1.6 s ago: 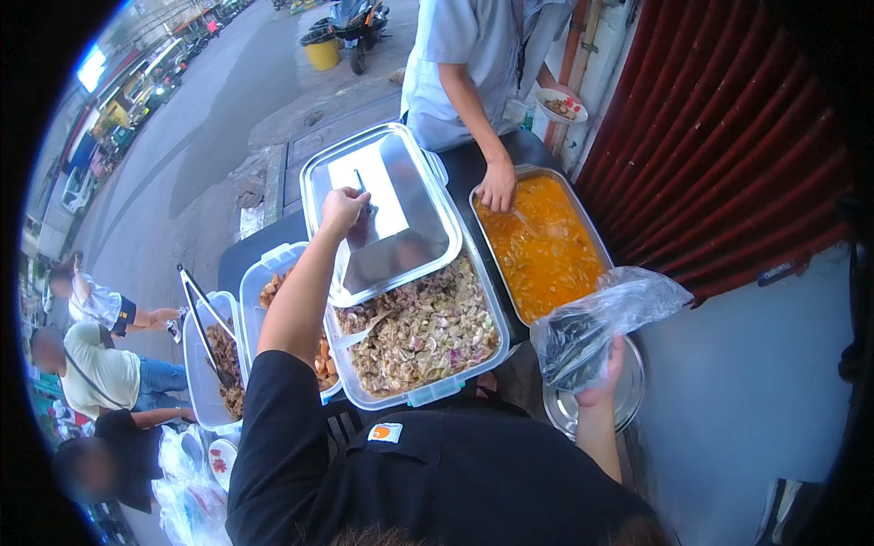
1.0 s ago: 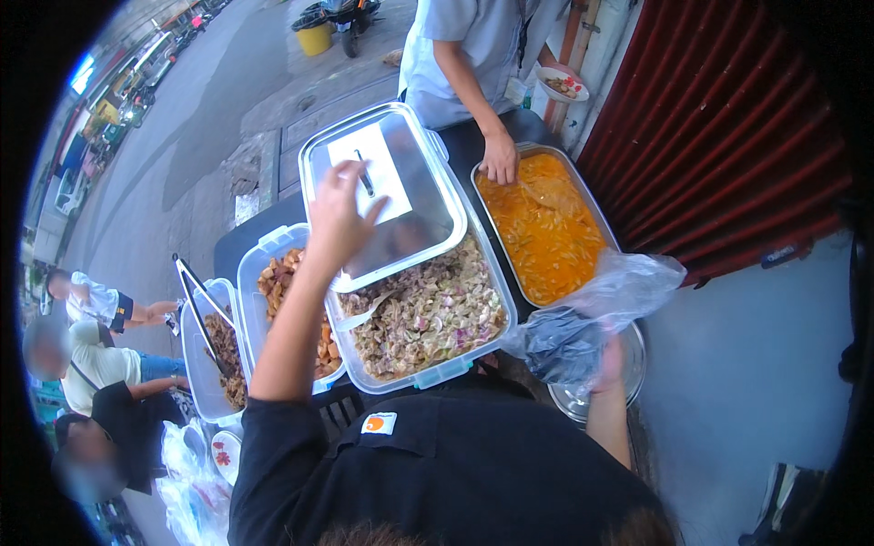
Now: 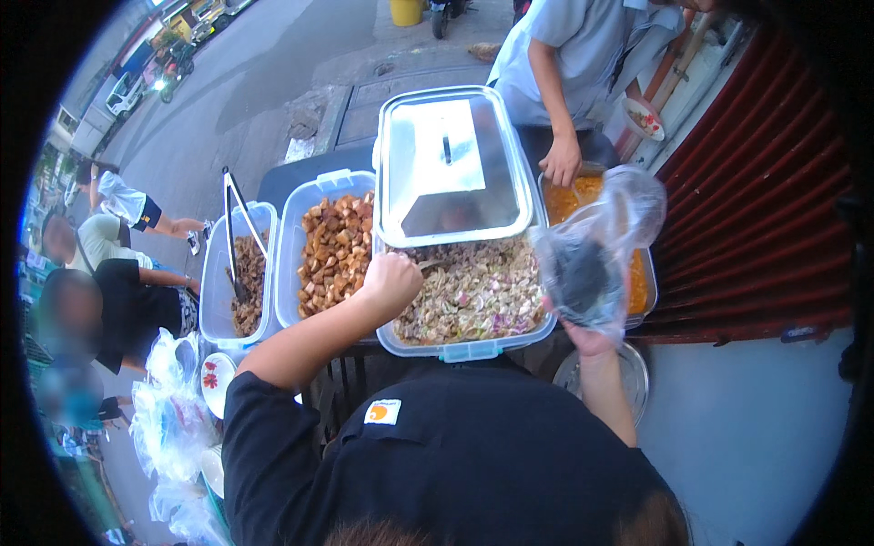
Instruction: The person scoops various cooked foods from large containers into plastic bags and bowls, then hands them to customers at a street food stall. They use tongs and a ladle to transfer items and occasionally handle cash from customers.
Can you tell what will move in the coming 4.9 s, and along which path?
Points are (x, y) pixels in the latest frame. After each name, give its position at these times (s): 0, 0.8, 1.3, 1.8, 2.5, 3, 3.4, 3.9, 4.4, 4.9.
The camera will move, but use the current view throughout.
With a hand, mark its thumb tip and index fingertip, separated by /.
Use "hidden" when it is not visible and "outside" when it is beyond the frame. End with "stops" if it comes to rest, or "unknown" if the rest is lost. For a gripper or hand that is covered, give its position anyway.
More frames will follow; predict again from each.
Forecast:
white serving spoon: (427, 265) (440, 281) (441, 282) (449, 264) (479, 280) (465, 269) (432, 275) (447, 279) (462, 267) (512, 254)
small black bowl: (583, 277) (592, 296) (562, 287) (539, 282) (507, 292) (510, 290) (536, 298) (548, 292) (540, 294) (517, 302)
clear plastic food bag: (595, 253) (600, 275) (570, 261) (556, 254) (521, 267) (522, 269) (549, 275) (561, 270) (555, 271) (531, 277)
left hand: (402, 281)/(401, 279) (415, 285)/(420, 283) (429, 279)/(432, 279) (407, 259)/(417, 258) (418, 295)/(446, 284) (400, 281)/(424, 275) (397, 273)/(407, 265) (415, 279)/(423, 277) (411, 265)/(422, 260) (436, 258)/(452, 249)
right hand: (629, 268)/(588, 240) (625, 291)/(601, 267) (600, 278)/(573, 260) (587, 270)/(559, 245) (561, 267)/(514, 250) (561, 269)/(518, 252) (586, 280)/(551, 259) (599, 277)/(561, 255) (586, 277)/(542, 261) (565, 278)/(525, 260)

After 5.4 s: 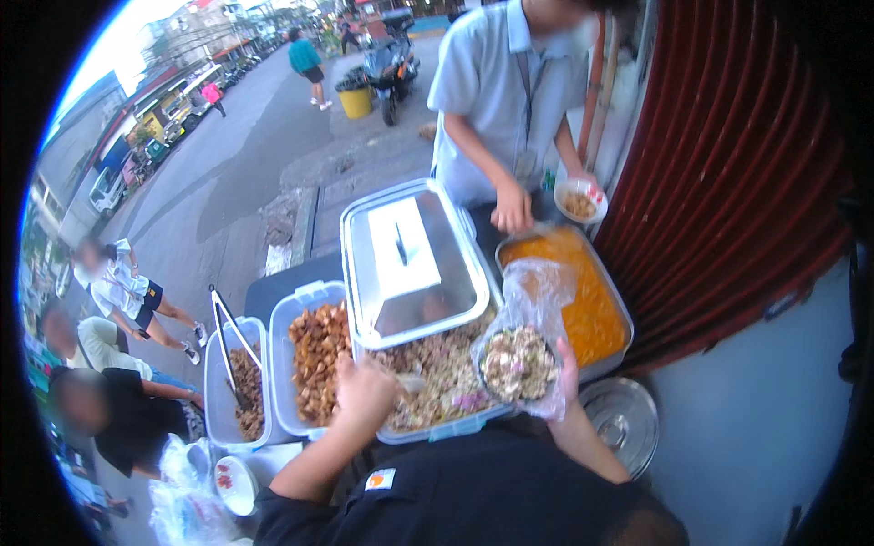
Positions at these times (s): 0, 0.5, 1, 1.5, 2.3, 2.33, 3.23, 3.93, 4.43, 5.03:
rectangular steel lid: (412, 262) (412, 262) (412, 262) (414, 285) (495, 275) (495, 275) (495, 275) (495, 275) hidden hidden
white serving spoon: (407, 382) (443, 379) (480, 375) (480, 375) hidden hidden hidden hidden hidden hidden
small black bowl: (519, 364) (563, 362) (585, 353) (566, 355) (514, 422) (511, 425) (465, 447) (427, 444) (399, 441) (399, 441)
clear plastic food bag: (523, 340) (575, 342) (595, 336) (573, 335) (490, 400) (486, 404) (446, 450) (415, 416) (522, 448) outside
left hand: (383, 384)/(378, 386) (453, 376)/(446, 377) (464, 339)/(474, 321) (404, 279)/(395, 276) (427, 372)/(441, 373) (435, 385)/(441, 383) (418, 455)/(419, 451) (420, 419)/(384, 424) (503, 461)/(479, 463) outside
right hand: (562, 338)/(521, 327) (609, 347)/(574, 325) (628, 343)/(593, 321) (609, 333)/(569, 318) (499, 336)/(453, 372) (493, 341)/(450, 381) (405, 420)/(395, 429) (432, 406)/(411, 414) (509, 462)/(530, 441) outside

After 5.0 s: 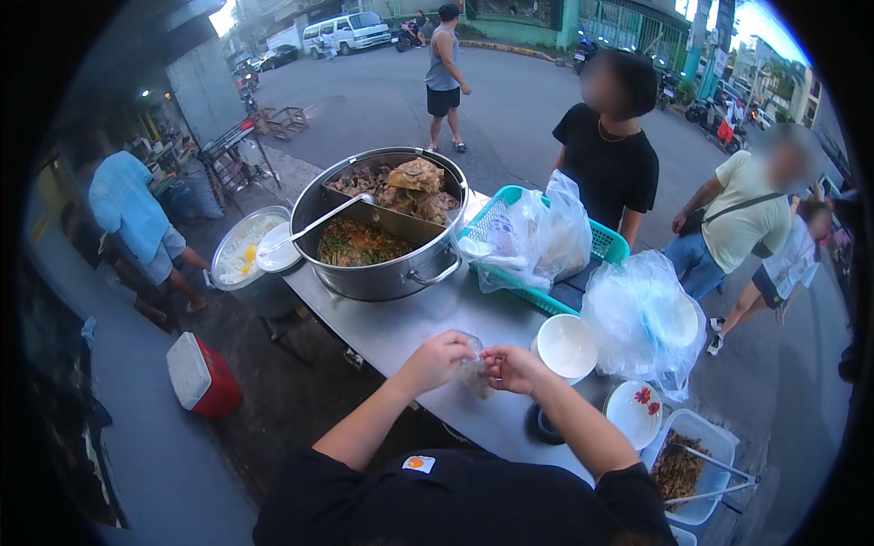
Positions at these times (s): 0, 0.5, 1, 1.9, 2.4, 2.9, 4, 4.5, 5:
clear plastic food bag: (472, 370) (456, 360) (454, 367) (460, 342) stops
white carrier bag with packed food: (563, 232) (563, 232) (563, 232) (563, 232) (559, 234) (546, 202) (545, 191) (541, 164) (540, 147)
left hand: (462, 361)/(470, 355) (455, 360)/(457, 346) (456, 359)/(452, 349) (471, 239)/(482, 236) (514, 211)/(525, 210) (544, 146)/(545, 151) (522, 143)/(521, 129) (340, 325)/(341, 320) (332, 362)/(333, 358)
right hand: (481, 351)/(476, 359) (461, 356)/(455, 353) (461, 348)/(455, 347) (547, 233)/(548, 212) (568, 209)/(569, 189) (582, 169)/(576, 168) (567, 116)/(564, 123) (556, 85)/(554, 87) (552, 73)/(550, 77)

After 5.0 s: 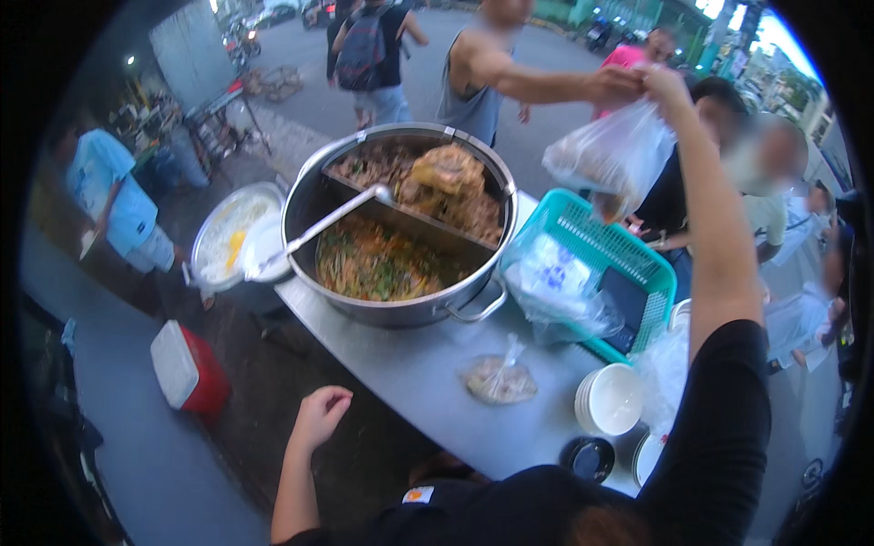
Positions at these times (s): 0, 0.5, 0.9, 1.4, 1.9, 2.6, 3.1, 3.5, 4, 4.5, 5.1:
clear plastic food bag: (500, 378) (500, 378) (500, 378) (500, 378) (500, 378) (500, 378) (500, 378) (500, 378) (500, 378) (504, 374) (404, 449)
white carrier bag with packed food: (610, 157) (593, 130) (580, 113) (582, 100) hidden hidden hidden hidden hidden hidden hidden
pack of plastic bags: (557, 287) (557, 287) (557, 287) (550, 292) (566, 268) (564, 283) stops
translucent white carrier bag: hidden hidden hidden hidden hidden hidden (569, 392) (550, 423) (540, 456) (567, 441) (499, 427)
left hand: (346, 402)/(346, 396) (353, 409)/(354, 403) (365, 409)/(365, 404) (474, 361)/(482, 338) (575, 224)/(571, 209) (559, 299)/(567, 234) (571, 343)/(584, 330) (486, 369)/(507, 358) (509, 440)/(513, 433) (513, 368)/(495, 331) (394, 431)/(414, 429)
right hand: (634, 70)/(629, 74) (619, 58)/(633, 61) (604, 79)/(621, 64) (576, 277)/(571, 266) (601, 282)/(596, 273) (575, 328)/(583, 320) (627, 449)/(594, 409) (640, 469)/(597, 428) (594, 449)/(581, 432) (611, 476)/(605, 461) (546, 456)/(547, 426)

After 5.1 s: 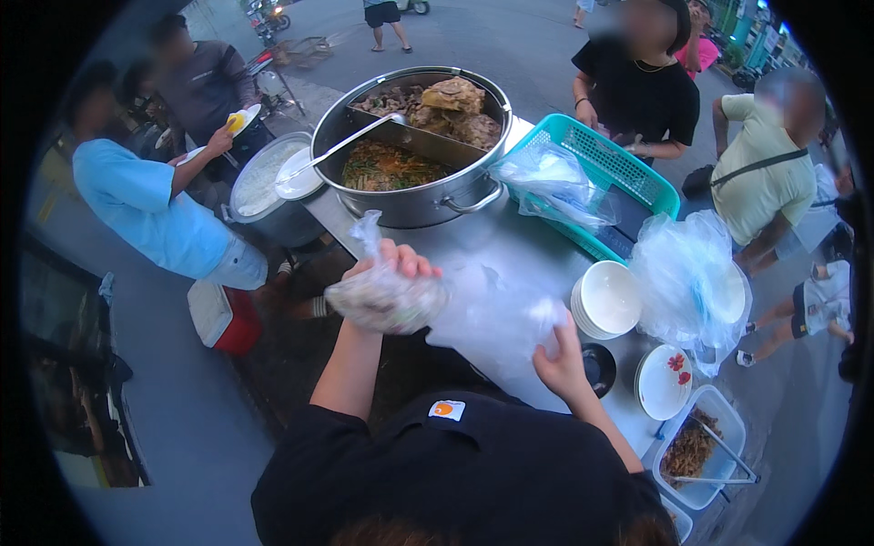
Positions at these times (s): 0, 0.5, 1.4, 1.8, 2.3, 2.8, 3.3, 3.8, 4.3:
small black bowl: (594, 370) (594, 370) (580, 374) (578, 392) (591, 394) (603, 375) (612, 375) stops
clear plastic food bag: (386, 296) (430, 279) hidden hidden hidden hidden hidden hidden hidden
translucent white carrier bag: (494, 317) (443, 286) (455, 260) stops
left hand: (376, 269)/(393, 269) (441, 282)/(429, 282) (548, 364)/(550, 354) (565, 389)/(587, 372) (554, 411)/(598, 385) (573, 403)/(608, 366) (587, 395)/(604, 389) (568, 416)/(583, 420) (562, 410)/(576, 413)
right hand: (540, 351)/(539, 315) (477, 346)/(482, 284) (583, 399)/(609, 386) (581, 412)/(602, 397) (581, 422)/(606, 406) (592, 424)/(610, 409) (638, 430)/(654, 419) (715, 344)/(723, 349) (702, 338)/(715, 342)

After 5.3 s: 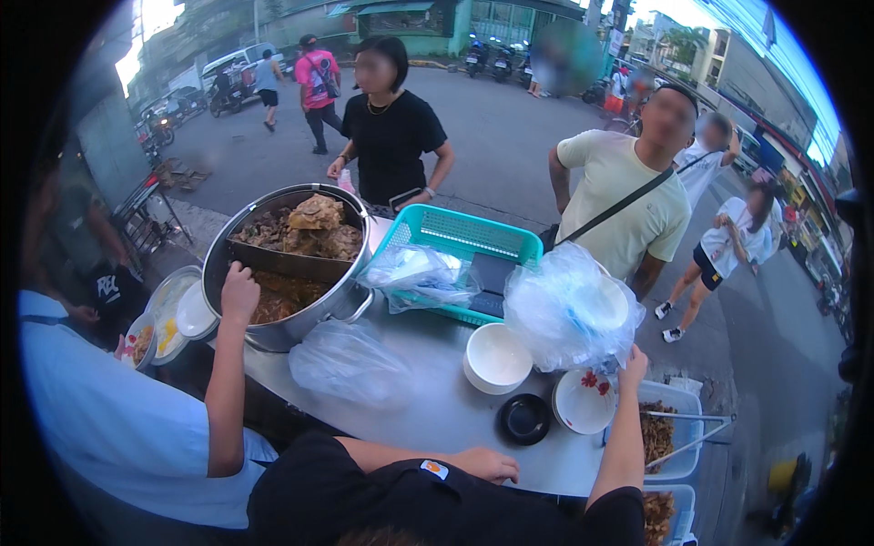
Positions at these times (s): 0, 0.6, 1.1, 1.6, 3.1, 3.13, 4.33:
clear plastic food bag: (617, 341) (673, 377) (535, 512) hidden outside outside outside
small black bowl: hidden (654, 413) outside outside outside outside outside
left hand: (501, 480)/(512, 480) (512, 438)/(526, 409) (553, 527)/(549, 528) outside outside outside outside
right hand: (627, 352)/(633, 346) (664, 416)/(669, 415) (507, 527)/(523, 511) unknown

